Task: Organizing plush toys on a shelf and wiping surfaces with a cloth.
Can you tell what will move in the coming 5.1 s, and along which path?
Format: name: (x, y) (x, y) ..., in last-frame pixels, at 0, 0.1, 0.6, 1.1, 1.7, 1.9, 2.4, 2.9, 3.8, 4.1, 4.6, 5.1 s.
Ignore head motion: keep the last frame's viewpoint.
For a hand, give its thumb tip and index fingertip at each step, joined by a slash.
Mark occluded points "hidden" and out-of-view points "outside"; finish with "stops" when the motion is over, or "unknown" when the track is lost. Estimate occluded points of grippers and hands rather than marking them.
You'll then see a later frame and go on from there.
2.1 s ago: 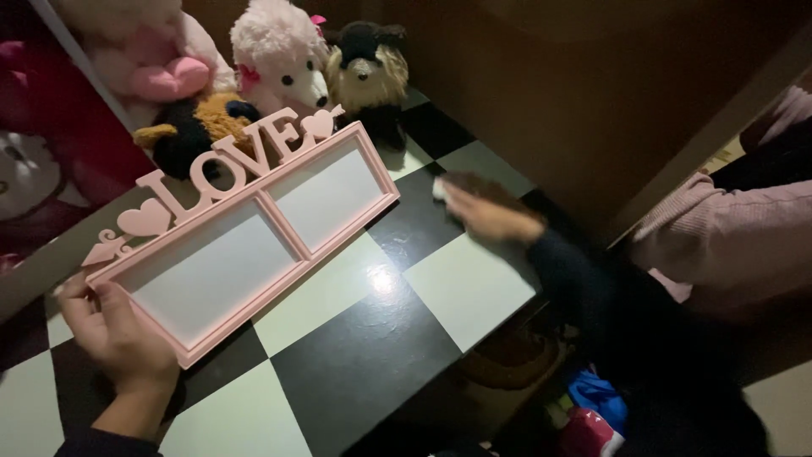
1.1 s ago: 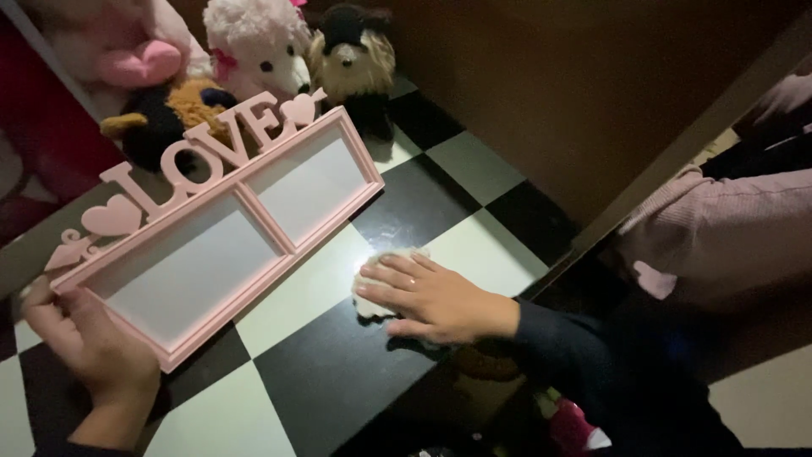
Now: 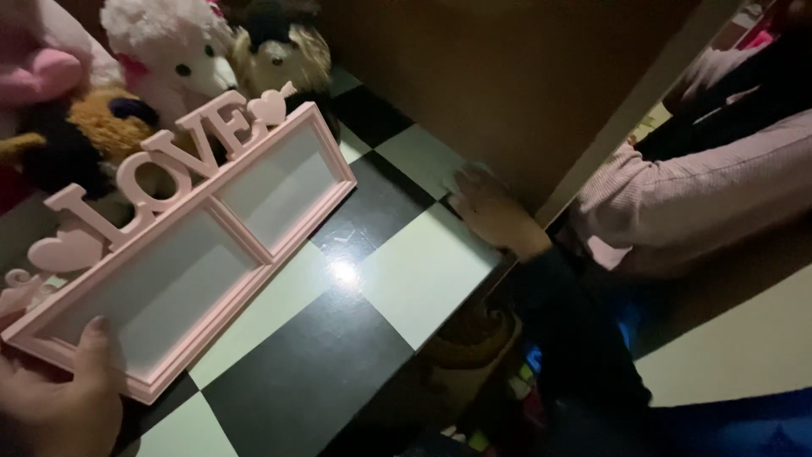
pink LOVE photo frame: (197, 239) (194, 239) (191, 247) (192, 243) (188, 258) (179, 263) (52, 239) (1, 228) outside outside (31, 251) (62, 262)
white wiping cloth: (469, 182) (478, 185) (425, 238) (495, 202) (384, 224) (402, 160) (367, 161) (287, 189) (109, 352) (272, 235) (386, 211) (385, 226)
left hand: (101, 321)/(31, 294) (100, 323)/(30, 295) (89, 330)/(15, 305) (83, 329)/(4, 313) (62, 338)/outside (37, 343)/outside outside outside outside outside outside outside
right hand: (452, 197)/(458, 174) (459, 207)/(466, 180) (402, 279)/(413, 228) (459, 230)/(490, 196) (382, 273)/(362, 227) (394, 193)/(389, 178) (356, 190)/(353, 157) (275, 230)/(271, 190) outside/(48, 441) (274, 296)/(251, 270) (390, 242)/(372, 205) (390, 273)/(372, 229)

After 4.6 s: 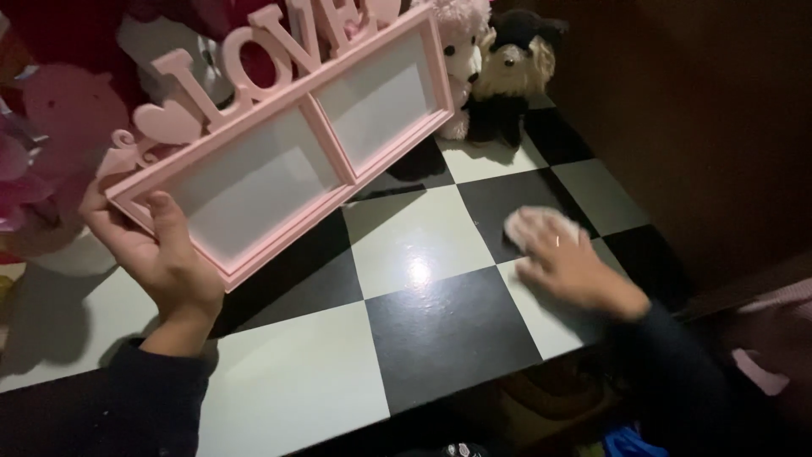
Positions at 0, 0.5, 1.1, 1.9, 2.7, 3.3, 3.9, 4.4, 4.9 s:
pink LOVE photo frame: (292, 133) (303, 151) (290, 137) (263, 121) (260, 118) (345, 187) (349, 213) (346, 215) (347, 208)
white wiping cloth: (533, 227) (524, 241) (551, 182) (382, 200) (246, 313) (439, 218) (390, 190) (388, 195) (441, 175)
left hand: (154, 195)/(124, 176) (180, 198)/(145, 171) (176, 204)/(130, 170) (111, 199)/(76, 169) (105, 183)/(78, 154) (201, 188)/(202, 177) (230, 210)/(234, 198) (236, 213)/(236, 197) (240, 213)/(238, 203)
right hand: (523, 258)/(521, 216) (510, 286)/(508, 238) (531, 197)/(557, 183) (361, 259)/(369, 213) (269, 365)/(234, 325) (463, 223)/(432, 209) (367, 236)/(373, 186) (370, 238)/(373, 194) (432, 190)/(433, 158)

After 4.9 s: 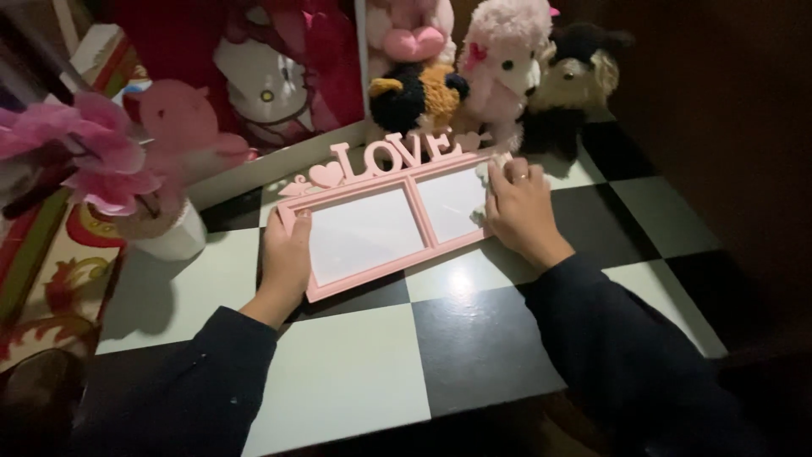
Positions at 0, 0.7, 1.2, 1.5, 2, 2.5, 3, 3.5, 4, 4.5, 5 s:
pink LOVE photo frame: (402, 212) (408, 208) (402, 208) (403, 205) (400, 207) (404, 206) (400, 210) (401, 208) (405, 217) (427, 238) (425, 238)
white wiping cloth: (497, 182) (390, 209) (316, 235) (371, 233) (324, 235) (394, 236) (334, 250) (329, 274) (426, 262) (387, 166) (465, 145)
left hand: (305, 214)/(303, 204) (279, 206)/(301, 200) (273, 210)/(296, 201) (275, 208)/(300, 205) (280, 210)/(297, 210) (287, 210)/(300, 211) (285, 213)/(295, 213) (305, 214)/(294, 212) (309, 212)/(300, 205) (325, 231)/(318, 223) (323, 231)/(318, 224)
right hand: (487, 196)/(490, 165) (404, 207)/(400, 175) (299, 292)/(300, 231) (360, 273)/(362, 221) (308, 289)/(304, 229) (384, 277)/(393, 242) (323, 313)/(319, 263) (335, 310)/(318, 259) (446, 270)/(428, 259) (422, 209)/(392, 177) (481, 183)/(471, 156)

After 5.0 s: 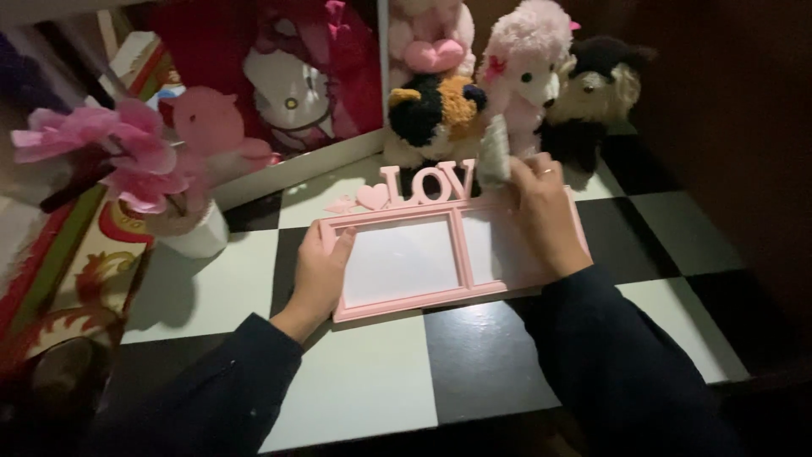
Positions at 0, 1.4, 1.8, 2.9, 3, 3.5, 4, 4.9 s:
pink LOVE photo frame: (450, 244) (434, 226) (429, 221) (423, 177) (433, 185) (440, 196) (430, 227) (429, 233)
white wiping cloth: (496, 152) (457, 235) (498, 188) (604, 138) (613, 176) (582, 151) (554, 153) (499, 176)
left hand: (351, 231)/(346, 223) (337, 221)/(331, 213) (338, 222)/(331, 215) (292, 195)/(276, 185) (301, 207)/(284, 185) (272, 200)/(294, 200) (312, 204)/(329, 197) (354, 223)/(332, 201)
right hand: (509, 192)/(501, 164) (464, 237)/(466, 222) (505, 203)/(514, 189) (586, 148)/(571, 153) (633, 169)/(595, 158) (624, 155)/(604, 171) (565, 156)/(564, 121) (488, 189)/(486, 169)

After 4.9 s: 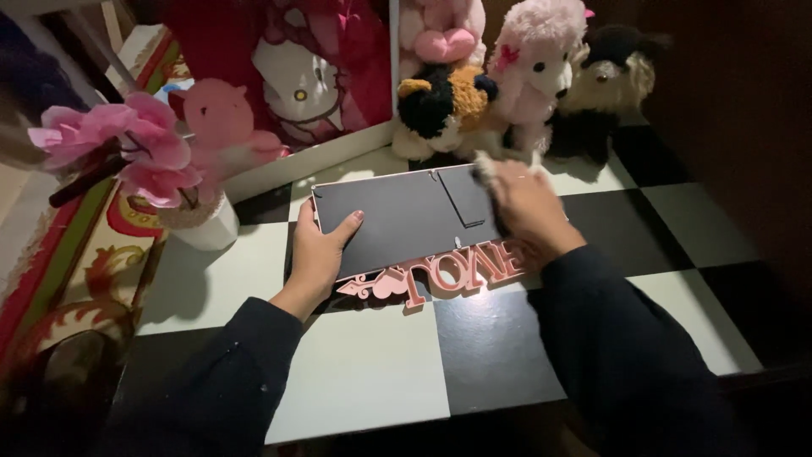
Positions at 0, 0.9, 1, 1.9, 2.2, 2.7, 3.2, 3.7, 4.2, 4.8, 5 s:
pink LOVE photo frame: (431, 226) (429, 230) (428, 229) (432, 217) (431, 212) (430, 215) (418, 235) (418, 231) (415, 232) (427, 242) (433, 243)
white wiping cloth: (497, 173) (490, 185) (486, 192) (356, 208) (343, 208) (420, 214) (494, 184) (490, 189) (492, 195) (494, 195) (493, 211)
left hand: (360, 216)/(337, 196) (357, 216)/(338, 200) (355, 216)/(336, 202) (312, 208)/(325, 211) (291, 203)/(307, 201) (344, 213)/(329, 203) (338, 215)/(315, 209) (429, 219)/(410, 188) (476, 197)/(443, 191) (465, 219)/(452, 165) (468, 228)/(461, 171)
right hand: (487, 184)/(484, 166) (498, 216)/(475, 187) (518, 221)/(488, 194) (369, 260)/(342, 232) (345, 267)/(327, 236) (451, 241)/(427, 228) (508, 201)/(505, 190) (498, 212)/(490, 197) (503, 213)/(492, 196) (505, 220)/(492, 199) (495, 238)/(473, 222)

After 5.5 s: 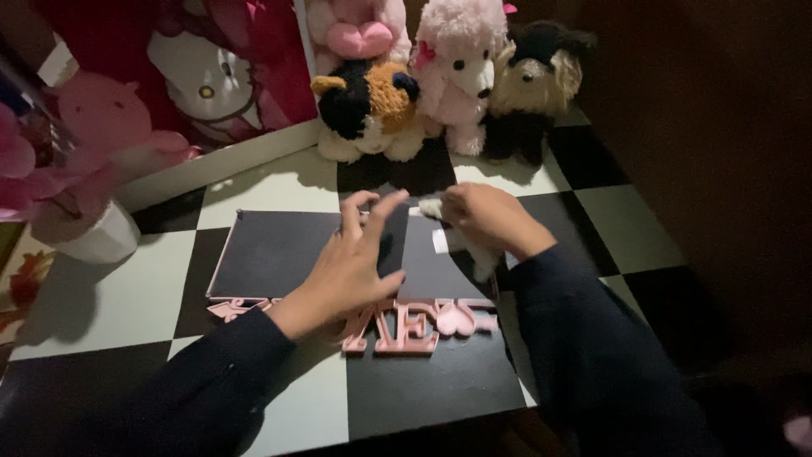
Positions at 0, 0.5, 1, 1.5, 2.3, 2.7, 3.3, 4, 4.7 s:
pink LOVE photo frame: (355, 269) (361, 307) (333, 246) (316, 267) (316, 275) (315, 287) (332, 275) (335, 240) (336, 238)
white wiping cloth: (463, 235) (496, 276) (432, 275) (412, 191) (409, 205) (408, 211) (457, 182) (364, 209) (301, 295)
left hand: (398, 277)/(395, 194) (401, 321)/(427, 250) (370, 258)/(348, 189) (329, 282)/(334, 230) (340, 293)/(336, 236) (332, 309)/(340, 248) (332, 292)/(372, 259) (329, 248)/(326, 209) (330, 242)/(298, 175)
right hand: (455, 219)/(453, 214) (435, 256)/(435, 244) (397, 227)/(385, 235) (411, 200)/(412, 162) (359, 275)/(342, 238) (420, 208)/(412, 216) (450, 205)/(465, 165) (364, 249)/(354, 220) (310, 320)/(298, 295)

